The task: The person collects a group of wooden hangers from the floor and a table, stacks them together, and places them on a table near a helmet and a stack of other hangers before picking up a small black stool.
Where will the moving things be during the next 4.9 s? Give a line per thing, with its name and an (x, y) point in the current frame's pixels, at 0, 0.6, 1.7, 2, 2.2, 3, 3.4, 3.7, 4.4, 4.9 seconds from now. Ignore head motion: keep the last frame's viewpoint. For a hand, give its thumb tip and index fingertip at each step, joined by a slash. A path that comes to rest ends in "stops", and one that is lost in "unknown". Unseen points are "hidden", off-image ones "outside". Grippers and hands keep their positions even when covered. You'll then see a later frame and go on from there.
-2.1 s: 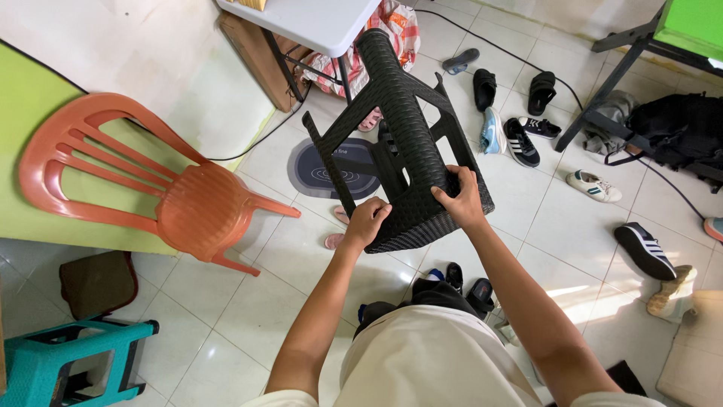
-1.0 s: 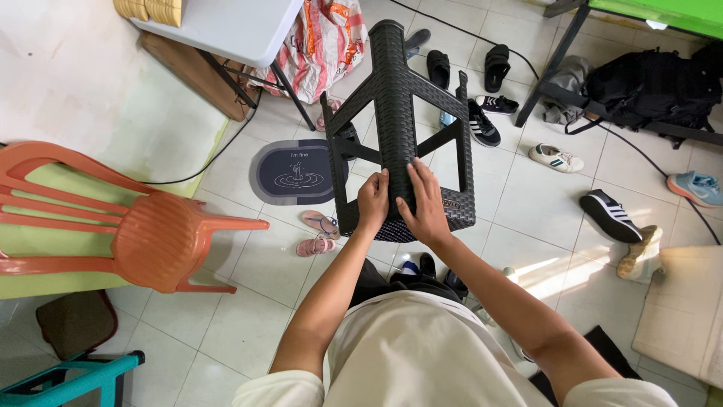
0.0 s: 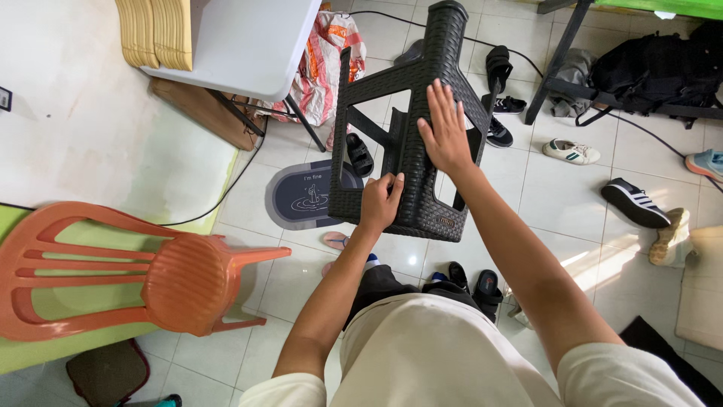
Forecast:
small black plastic stool: (409, 138) (404, 133) (412, 107) (411, 105) (415, 100) (465, 74) (474, 82) (478, 79) (489, 74) (489, 70)
left hand: (404, 175)/(396, 193) (390, 157)/(390, 171) (374, 129)/(386, 149) (372, 123)/(382, 147) (377, 120)/(388, 146) (407, 104)/(408, 121) (417, 100)/(427, 111) (431, 97)/(425, 119) (453, 97)/(435, 83) (490, 98)/(481, 95)
right hand: (420, 121)/(430, 88) (400, 160)/(399, 134) (411, 98)/(440, 69) (393, 142)/(419, 109) (399, 161)/(420, 129) (485, 131)/(500, 131) (491, 113)/(508, 115) (492, 108)/(507, 111) (493, 108)/(509, 108) (487, 103)/(502, 102)

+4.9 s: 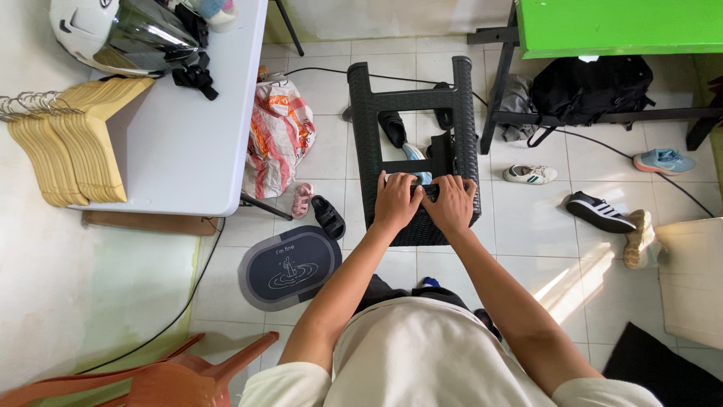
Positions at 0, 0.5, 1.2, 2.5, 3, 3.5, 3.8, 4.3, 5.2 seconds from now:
small black plastic stool: (415, 156) (405, 145) (391, 144) (395, 111) (412, 97) (413, 91) (414, 88) (405, 84) (388, 65)
left hand: (421, 185)/(413, 179) (408, 180)/(402, 183) (388, 169)/(384, 175) (380, 139)/(374, 153) (406, 117)/(406, 140) (402, 118)/(405, 139) (397, 118)/(402, 136) (387, 104)/(391, 121) (347, 73)/(358, 84)
right hand: (420, 189)/(435, 184) (407, 186)/(422, 182) (382, 198)/(391, 173) (436, 143)/(439, 144) (421, 139)/(439, 128) (411, 119)/(418, 81) (405, 79)/(417, 49) (394, 90)/(405, 60) (456, 106)/(459, 109)

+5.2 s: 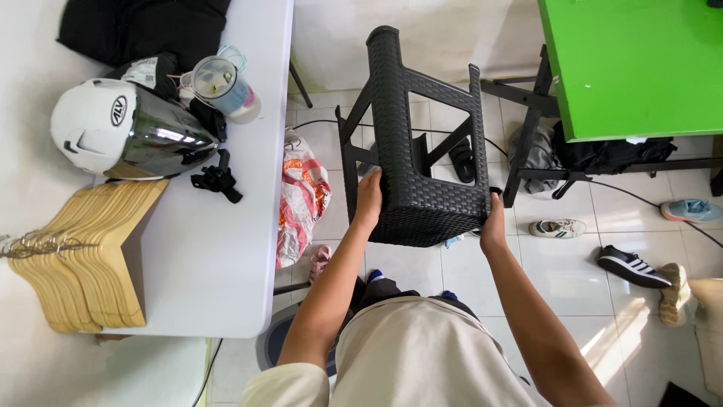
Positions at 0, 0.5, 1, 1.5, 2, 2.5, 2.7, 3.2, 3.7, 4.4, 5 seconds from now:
small black plastic stool: (418, 153) (412, 147) (406, 164) (405, 159) (409, 139) (425, 109) (424, 94) (416, 53) (408, 49) (399, 52) (398, 59)
left hand: (377, 168)/(389, 176) (369, 146)/(377, 151) (342, 136)/(346, 138) (340, 132)/(344, 133) (373, 136)/(355, 118) (397, 125)/(358, 91) (397, 105)/(361, 78) (385, 61)/(351, 48) (379, 63)/(350, 36) (377, 73)/(346, 47) (377, 77)/(351, 48)
right hand: (495, 192)/(494, 187) (477, 187)/(470, 181) (441, 185)/(461, 156) (438, 162)/(467, 131) (446, 135)/(472, 107) (460, 101)/(482, 86) (460, 84)/(479, 72) (452, 62)/(472, 21) (451, 56)/(462, 35) (438, 61)/(450, 39) (428, 79)/(445, 50)

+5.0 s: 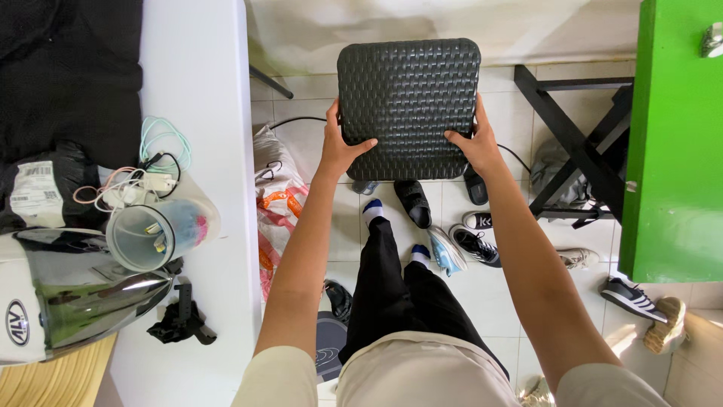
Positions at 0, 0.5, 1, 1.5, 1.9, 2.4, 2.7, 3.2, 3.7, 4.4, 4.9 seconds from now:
small black plastic stool: (408, 110) (384, 106) (358, 89) (361, 86) (348, 86) (352, 88) (354, 101) (339, 134) stops
left hand: (378, 141)/(343, 94) (358, 140)/(324, 96) (335, 119)/(301, 80) (338, 115)/(305, 82) (334, 131)/(307, 100) (326, 141)/(304, 127) (338, 155)/(308, 138) (353, 180)/(342, 160) (382, 190)/(377, 171) (412, 219)/(410, 200) (454, 251)/(454, 231)
right hand: (447, 137)/(473, 92) (426, 128)/(448, 85) (399, 110)/(418, 73) (396, 107)/(413, 73) (377, 121)/(395, 80) (387, 140)/(399, 107) (390, 152)/(401, 117) (386, 172)/(398, 143) (403, 192)/(414, 172) (440, 235)/(451, 219) (476, 273)/(490, 257)

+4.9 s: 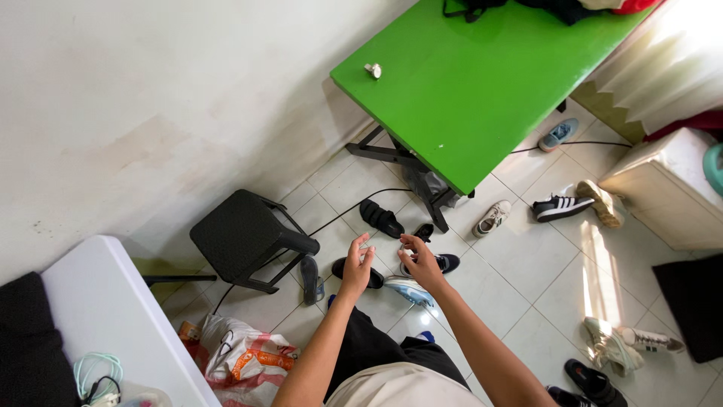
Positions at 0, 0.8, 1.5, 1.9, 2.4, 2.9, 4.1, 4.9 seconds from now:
left hand: (372, 249)/(367, 236) (463, 256)/(461, 242) (525, 283)/(525, 269) (527, 308)/(529, 296) (510, 322)/(515, 314) (497, 340)/(501, 333) outside outside
right hand: (399, 253)/(402, 236) (495, 271)/(501, 256) (547, 300)/(557, 286) (550, 333)/(561, 323) (529, 362)/(543, 356) (511, 383)/(524, 379) outside outside

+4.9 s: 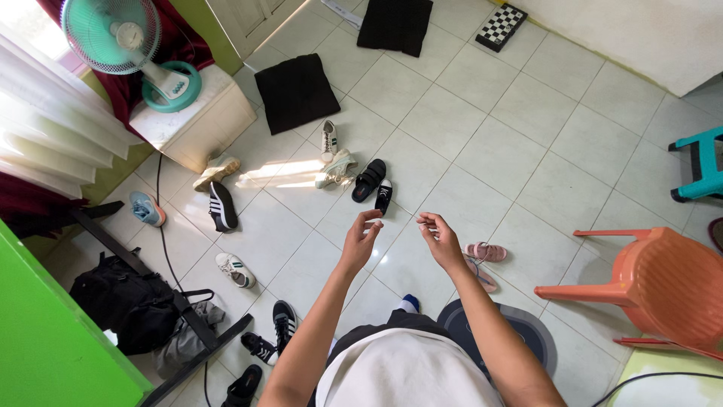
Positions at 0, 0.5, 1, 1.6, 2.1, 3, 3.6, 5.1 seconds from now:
left hand: (379, 223)/(379, 214) (409, 181)/(409, 174) (420, 148)/(420, 143) (435, 115)/(435, 112) (449, 84)/(449, 82) (431, 44)/(431, 44) (437, 25)/(436, 26) outside
right hand: (422, 227)/(421, 216) (453, 188)/(452, 178) (462, 157)/(460, 149) (478, 126)/(477, 120) (487, 95)/(486, 89) (472, 61)/(472, 55) (481, 32)/(479, 27) outside

